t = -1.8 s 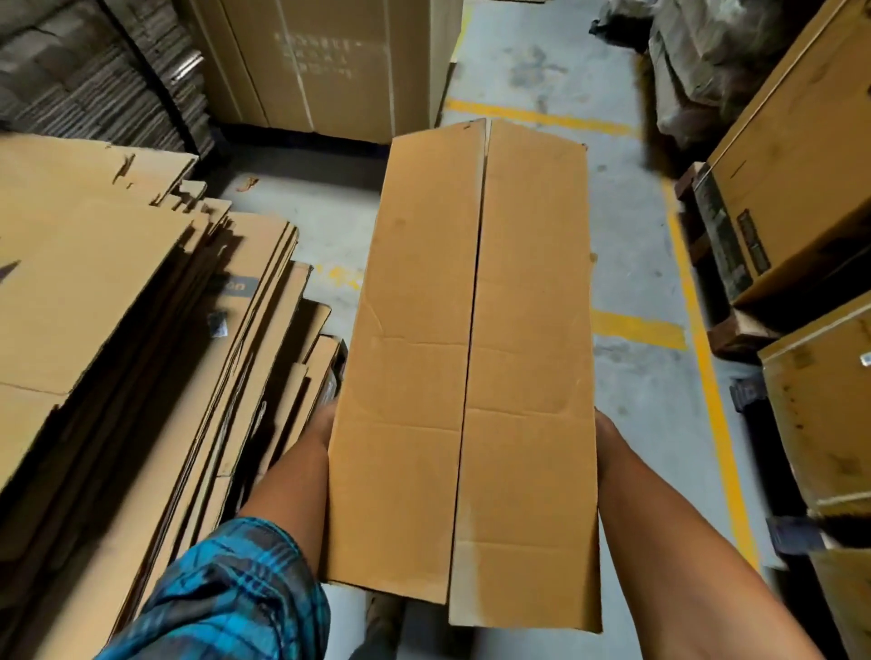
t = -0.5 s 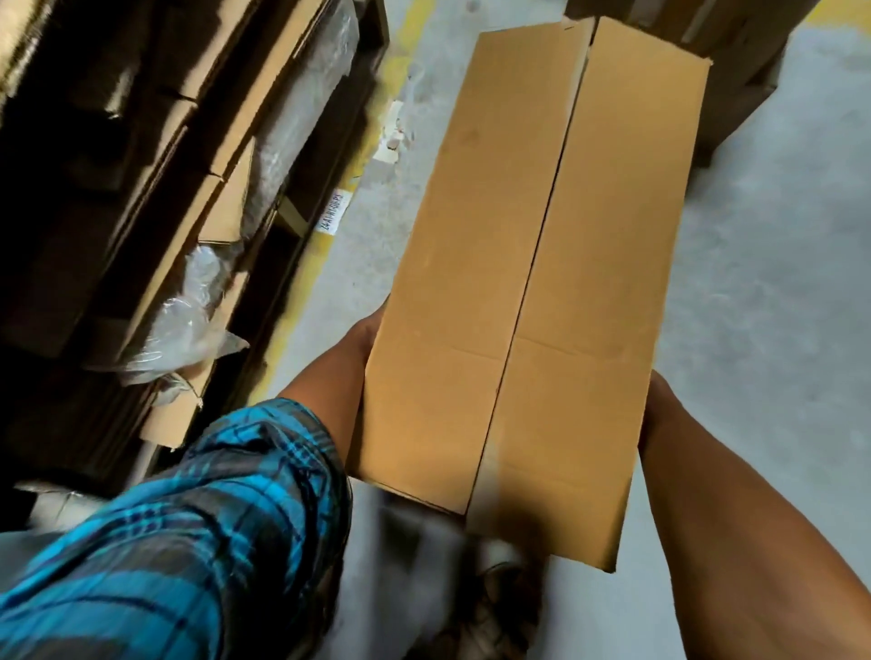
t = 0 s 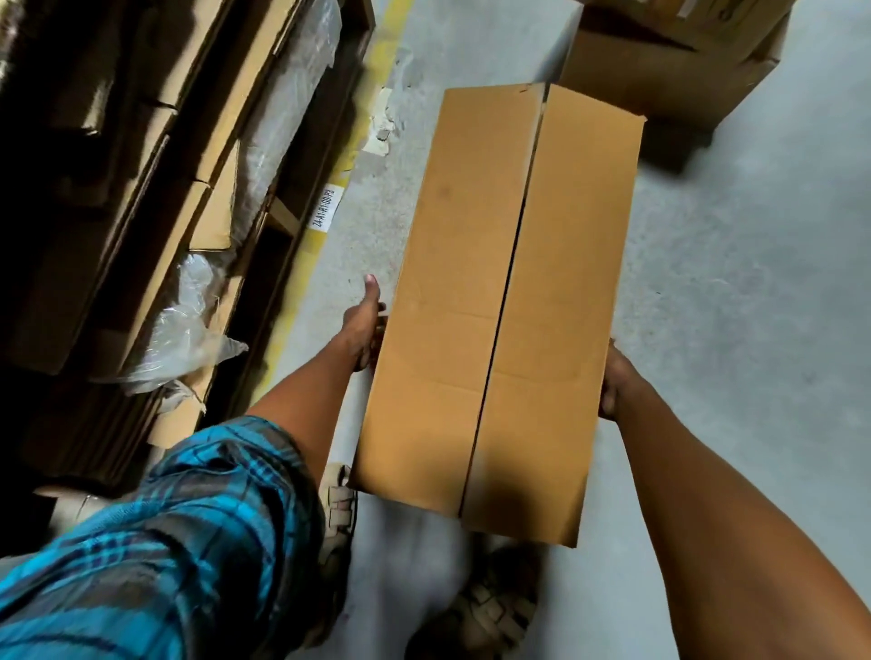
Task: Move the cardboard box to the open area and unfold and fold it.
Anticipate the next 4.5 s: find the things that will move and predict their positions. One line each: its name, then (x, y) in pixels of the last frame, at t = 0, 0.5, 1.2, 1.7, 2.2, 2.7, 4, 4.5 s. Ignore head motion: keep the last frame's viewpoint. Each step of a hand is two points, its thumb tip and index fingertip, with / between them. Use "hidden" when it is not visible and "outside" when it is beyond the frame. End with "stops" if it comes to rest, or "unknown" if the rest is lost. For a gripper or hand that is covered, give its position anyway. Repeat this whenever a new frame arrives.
long brown Crompton ceiling fan cardboard box: (501, 310) (513, 292) (557, 310) (545, 307) (509, 296) (526, 304) (524, 360) (549, 311)
left hand: (375, 273)/(395, 311) (491, 336)/(481, 263) (514, 360)/(489, 255) (499, 355)/(498, 259) (350, 287)/(347, 211) (399, 320)/(385, 301) (413, 292)/(364, 268) (407, 285)/(392, 246)
right hand: (594, 325)/(569, 350) (488, 301)/(498, 278) (582, 339)/(650, 290) (592, 347)/(629, 295) (440, 381)/(448, 385) (439, 374)/(455, 388) (425, 370)/(443, 327) (446, 185)/(474, 96)

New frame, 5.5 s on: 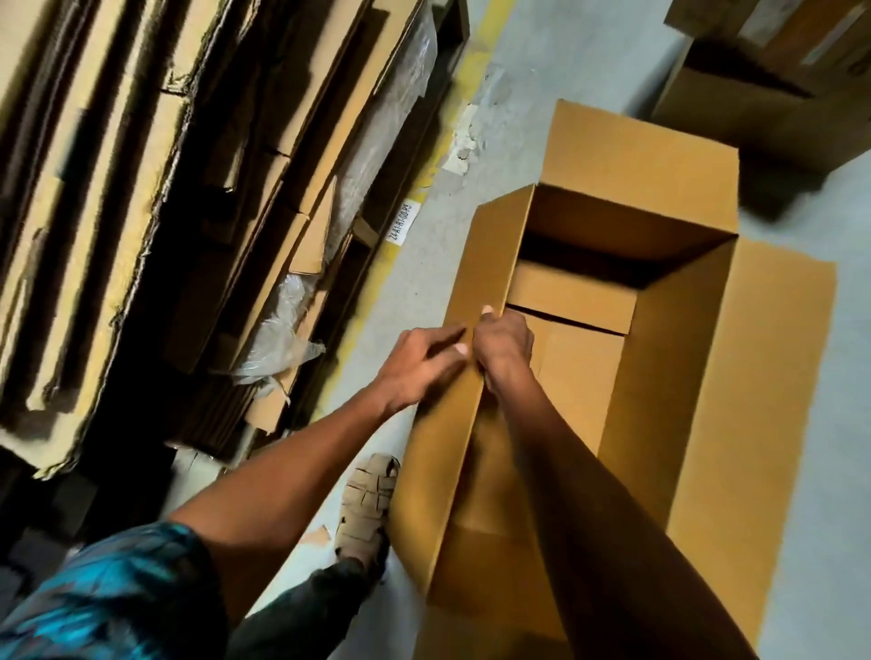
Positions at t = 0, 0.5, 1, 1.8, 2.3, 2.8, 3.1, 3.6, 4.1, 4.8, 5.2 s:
long brown Crompton ceiling fan cardboard box: (599, 381) (559, 408) (556, 376) (632, 417) (631, 405) stops
left hand: (469, 344)/(468, 333) (465, 348)/(459, 380) (455, 323)/(374, 311) (639, 406)/(554, 344) (642, 347)/(595, 310) (643, 339)/(595, 293) (638, 273)/(597, 220) (654, 242)/(626, 195) (642, 263)/(623, 259) (641, 229)/(671, 226) (635, 256)/(629, 225)
right hand: (491, 309)/(490, 323) (636, 320)/(618, 336) (702, 351)/(692, 344) (687, 385)/(737, 368) (667, 328)/(671, 325) (661, 247)/(678, 226) (645, 229)/(669, 198) (672, 241)/(686, 206) (666, 262)/(661, 240) (637, 258)/(655, 253) (656, 249)/(661, 260)

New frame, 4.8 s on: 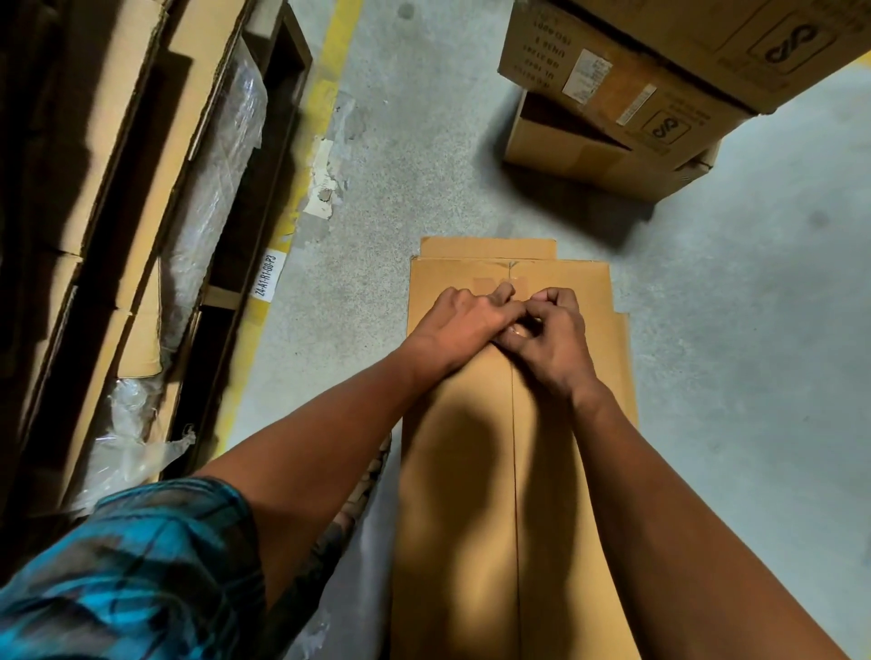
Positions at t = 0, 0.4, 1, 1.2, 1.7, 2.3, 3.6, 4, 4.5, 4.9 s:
long brown Crompton ceiling fan cardboard box: (514, 456) (514, 456) (514, 456) (514, 456) (514, 456) (514, 456) (513, 508) (546, 512) (500, 508) (527, 515)
left hand: (494, 308)/(522, 300) (495, 329)/(486, 296) (505, 301)/(482, 291) (511, 301)/(483, 289) (525, 312)/(484, 289) (481, 316)/(500, 300) (539, 501)/(493, 410) (526, 521)/(475, 443) (507, 548)/(466, 478) (477, 557)/(446, 477)
right hand: (496, 331)/(513, 323) (513, 320)/(519, 328) (525, 323)/(529, 334) (528, 325)/(531, 339) (533, 339)/(540, 336) (517, 378)/(553, 333) (622, 508)/(593, 478) (645, 571)/(709, 531) (597, 603)/(624, 562) (475, 538)/(465, 517)

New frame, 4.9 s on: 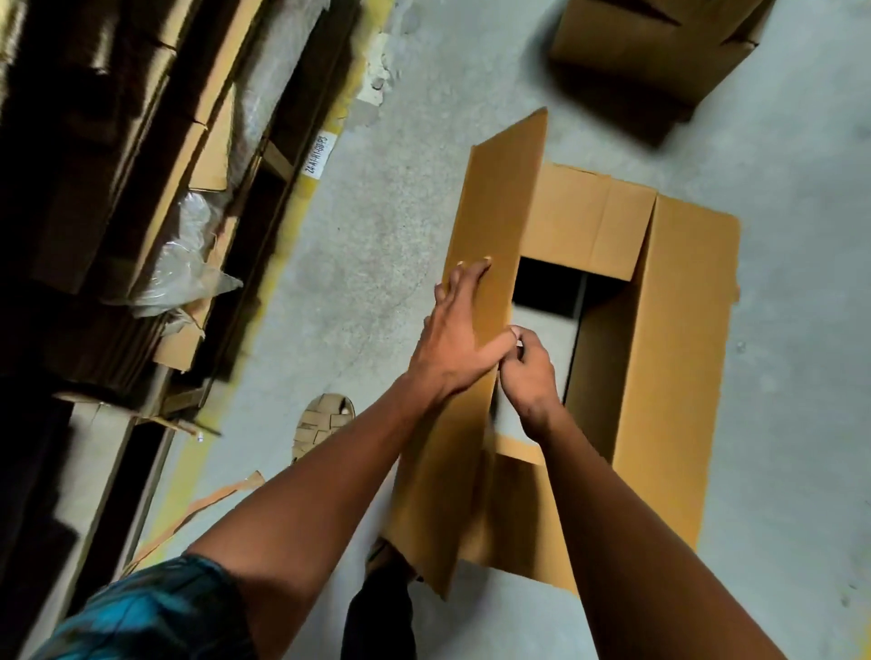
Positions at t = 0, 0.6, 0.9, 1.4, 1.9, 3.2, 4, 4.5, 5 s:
long brown Crompton ceiling fan cardboard box: (551, 367) (527, 349) (542, 356) (546, 346) (543, 305) (611, 223) (567, 199) (616, 284) (577, 314)
left hand: (510, 329)/(487, 260) (393, 291)/(352, 257) (442, 332)/(413, 310) (433, 292)/(438, 284) (429, 270)/(429, 262) (478, 261)/(459, 187) (574, 232)/(505, 170) (468, 187)/(515, 245) (486, 165)/(428, 202)
right hand: (506, 341)/(497, 326) (450, 405)/(447, 406) (431, 433)/(435, 432) (398, 552)/(408, 490) (391, 480)/(406, 454) outside outside unknown

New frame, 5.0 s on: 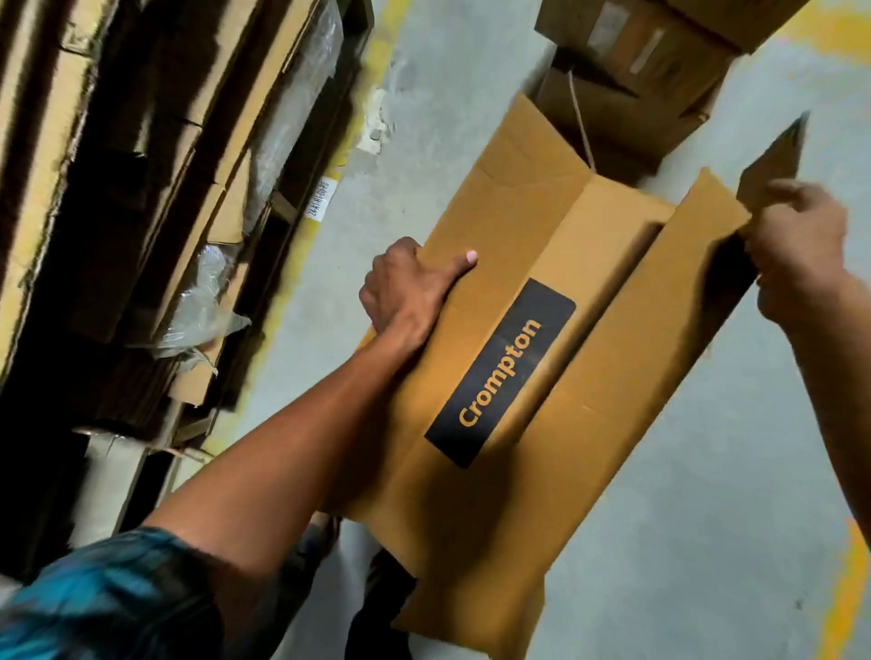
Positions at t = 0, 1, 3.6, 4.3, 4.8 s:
long brown Crompton ceiling fan cardboard box: (551, 367) (531, 390) hidden hidden hidden
left hand: (474, 246)/(425, 273) (419, 343)/(403, 354) unknown
right hand: (755, 215)/(760, 184) (502, 389)/(532, 365) unknown

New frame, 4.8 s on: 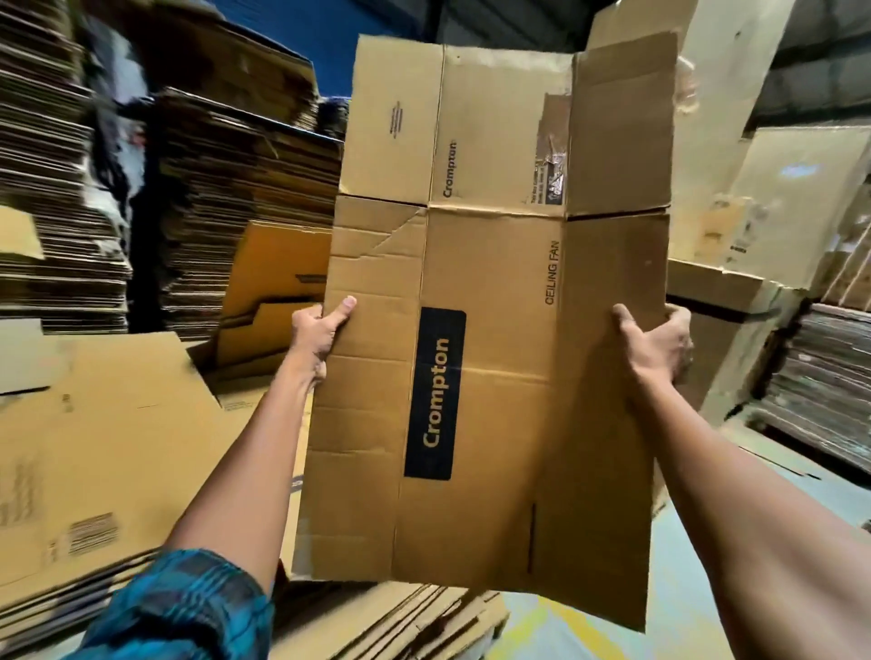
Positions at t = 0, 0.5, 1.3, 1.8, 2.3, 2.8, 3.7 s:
long brown Crompton ceiling fan cardboard box: (490, 333) (398, 412) (330, 439) (344, 423) (344, 423) (344, 423) hidden
left hand: (357, 292)/(348, 308) (319, 410)/(316, 421) (263, 433)/(241, 443) (343, 381)/(341, 383) (515, 381)/(513, 387) (685, 504)/(678, 511) (691, 634)/(677, 637)
right hand: (620, 304)/(655, 312) (458, 356)/(467, 354) (372, 404)/(377, 393) (404, 369)/(408, 364) (594, 406)/(596, 405) (799, 558)/(795, 554) outside

